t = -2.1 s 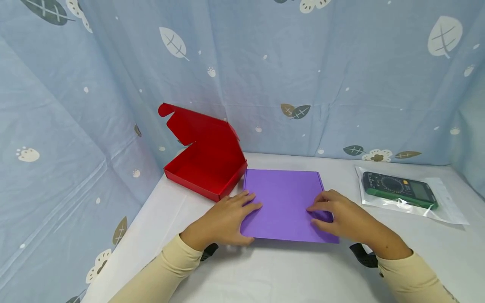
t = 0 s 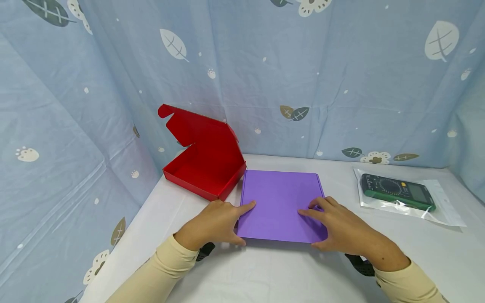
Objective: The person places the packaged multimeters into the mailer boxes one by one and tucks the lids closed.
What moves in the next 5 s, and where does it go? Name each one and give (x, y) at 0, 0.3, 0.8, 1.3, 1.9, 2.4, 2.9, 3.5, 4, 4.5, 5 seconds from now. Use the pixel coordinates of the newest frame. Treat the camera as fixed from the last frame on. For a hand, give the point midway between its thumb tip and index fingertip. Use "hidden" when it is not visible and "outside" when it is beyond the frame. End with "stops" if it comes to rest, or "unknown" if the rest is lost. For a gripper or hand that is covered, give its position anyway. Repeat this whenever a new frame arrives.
right hand: (306, 232) (305, 231) (307, 232) (312, 231) (316, 231) (316, 231) (316, 231) (320, 231) (319, 230) (314, 231) (319, 230)

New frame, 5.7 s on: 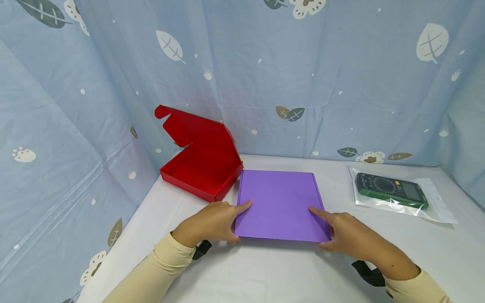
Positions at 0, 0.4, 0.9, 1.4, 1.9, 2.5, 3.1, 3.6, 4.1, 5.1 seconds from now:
right hand: (313, 229) (310, 226) (311, 227) (312, 227) (312, 226) (313, 226) (316, 223) (316, 224) (317, 222) (319, 220)

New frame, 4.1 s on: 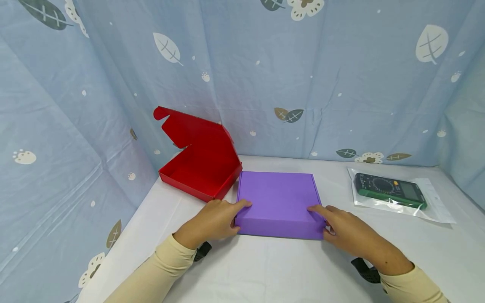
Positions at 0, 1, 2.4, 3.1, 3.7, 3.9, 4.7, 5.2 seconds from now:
purple mailer box: (278, 205) (279, 202) (284, 179) (284, 174) stops
left hand: (243, 219) (243, 217) (253, 190) (255, 182) stops
right hand: (316, 223) (318, 221) (315, 199) (315, 191) (329, 186) (345, 184) (377, 187) (377, 189)

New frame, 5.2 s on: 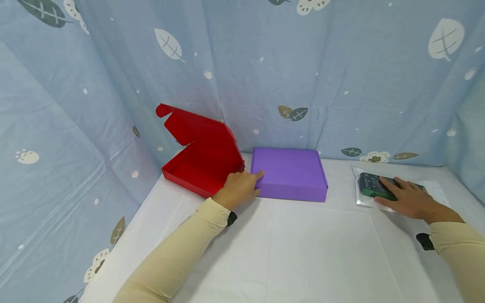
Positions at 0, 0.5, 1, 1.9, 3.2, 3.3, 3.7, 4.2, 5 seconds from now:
red mailer box: (204, 158) (204, 158) (197, 154) (198, 157) (191, 170) (191, 172) (192, 178) (194, 188) (203, 201)
left hand: (260, 183) (228, 163) (188, 168) (185, 186) (191, 215) (192, 216) (198, 223) (208, 235) (217, 257)
right hand: (382, 189) (380, 190) (380, 191) (380, 192) (386, 197) stops

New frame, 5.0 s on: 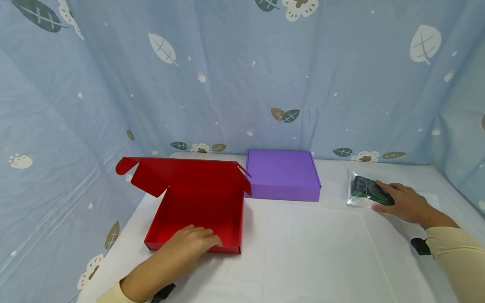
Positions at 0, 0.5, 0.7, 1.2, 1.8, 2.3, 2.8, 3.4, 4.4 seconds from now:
red mailer box: (199, 202) (210, 204) (217, 204) (234, 206) (254, 207) (268, 208) (278, 209) stops
left hand: (213, 257) (225, 258) (232, 259) (251, 262) (272, 262) (290, 263) (304, 266) (303, 261) (236, 226)

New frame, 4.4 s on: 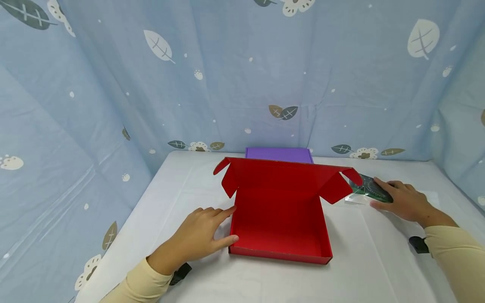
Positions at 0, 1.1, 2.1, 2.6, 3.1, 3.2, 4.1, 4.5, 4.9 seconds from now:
green multimeter in clear bag: (380, 191) (381, 192) (385, 204) (384, 216) (379, 228) (379, 230) (374, 238) (369, 237) (356, 235)
right hand: (377, 194) (380, 195) (382, 206) (377, 221) (371, 232) (371, 235) (365, 244) (359, 244) (345, 242)

